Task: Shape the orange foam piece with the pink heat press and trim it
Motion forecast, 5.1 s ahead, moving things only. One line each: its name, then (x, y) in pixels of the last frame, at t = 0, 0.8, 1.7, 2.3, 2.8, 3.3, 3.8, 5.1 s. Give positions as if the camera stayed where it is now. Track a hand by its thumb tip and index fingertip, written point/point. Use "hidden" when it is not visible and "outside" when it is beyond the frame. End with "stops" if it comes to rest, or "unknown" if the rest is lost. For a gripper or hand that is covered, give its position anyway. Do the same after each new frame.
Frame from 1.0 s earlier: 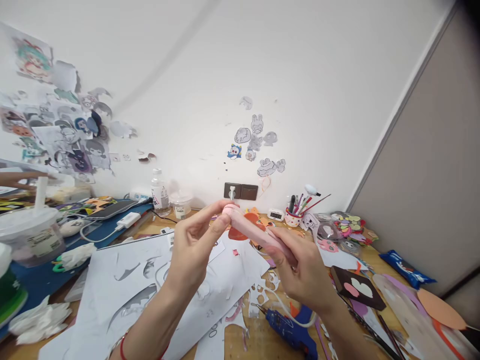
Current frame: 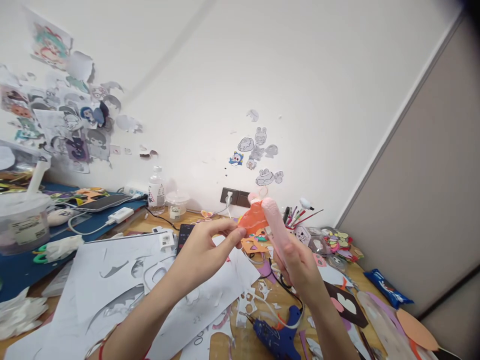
pink heat press: (269, 242) (263, 263) (280, 272) (264, 285) (261, 278) (274, 260) (263, 264) (262, 265)
orange foam piece: (254, 218) (258, 257) (283, 266) (258, 273) (247, 267) (263, 249) (252, 249) (245, 242)
left hand: (246, 227)/(242, 249) (236, 261)/(223, 259) (262, 287)/(241, 290) (253, 268)/(243, 279) (243, 255)/(232, 272) (254, 269)/(230, 268) (245, 238)/(239, 242) (238, 229)/(234, 237)

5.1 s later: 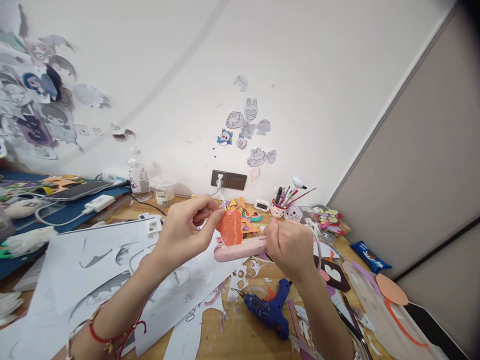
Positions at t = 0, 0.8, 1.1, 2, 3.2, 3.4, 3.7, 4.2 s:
pink heat press: (251, 247) (270, 218) (261, 221) (252, 225) (270, 230) (272, 225) (276, 225) (267, 218)
orange foam piece: (231, 226) (222, 199) (226, 197) (237, 215) (256, 224) (254, 220) (260, 219) (252, 224)
left hand: (222, 213)/(218, 221) (205, 189)/(204, 199) (208, 191)/(207, 202) (217, 206)/(217, 225) (246, 229)/(237, 246) (243, 225)/(240, 244) (250, 229)/(244, 242) (243, 234)/(241, 255)
right hand: (273, 221)/(269, 243) (287, 203)/(261, 231) (267, 205)/(250, 234) (250, 235)/(250, 243) (288, 212)/(274, 234) (292, 209)/(276, 225) (297, 208)/(277, 226) (282, 204)/(273, 235)

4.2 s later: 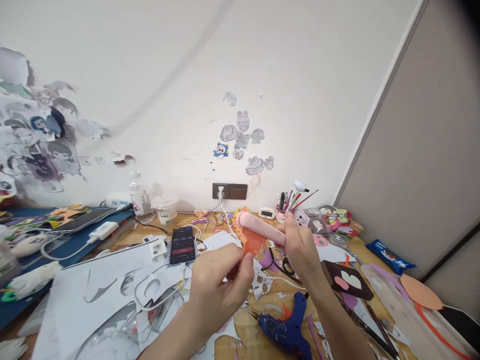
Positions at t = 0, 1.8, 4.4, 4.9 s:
pink heat press: (269, 231) (286, 230) (331, 217) (317, 223)
orange foam piece: (253, 240) (187, 239) (228, 270) (217, 263)
left hand: (244, 253)/(244, 276) (182, 243)/(175, 265) (226, 267)/(225, 266) (152, 193)/(147, 209)
right hand: (282, 214)/(278, 248) (289, 214)/(287, 232) (334, 216)/(322, 218) unknown

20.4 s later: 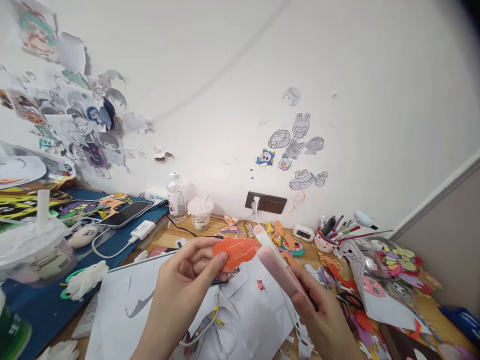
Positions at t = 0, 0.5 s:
pink heat press: (282, 272) (297, 286)
orange foam piece: (236, 251) (243, 267)
left hand: (225, 252)/(219, 244) (238, 270)/(236, 263)
right hand: (288, 291)/(278, 276) (297, 302)/(309, 282)

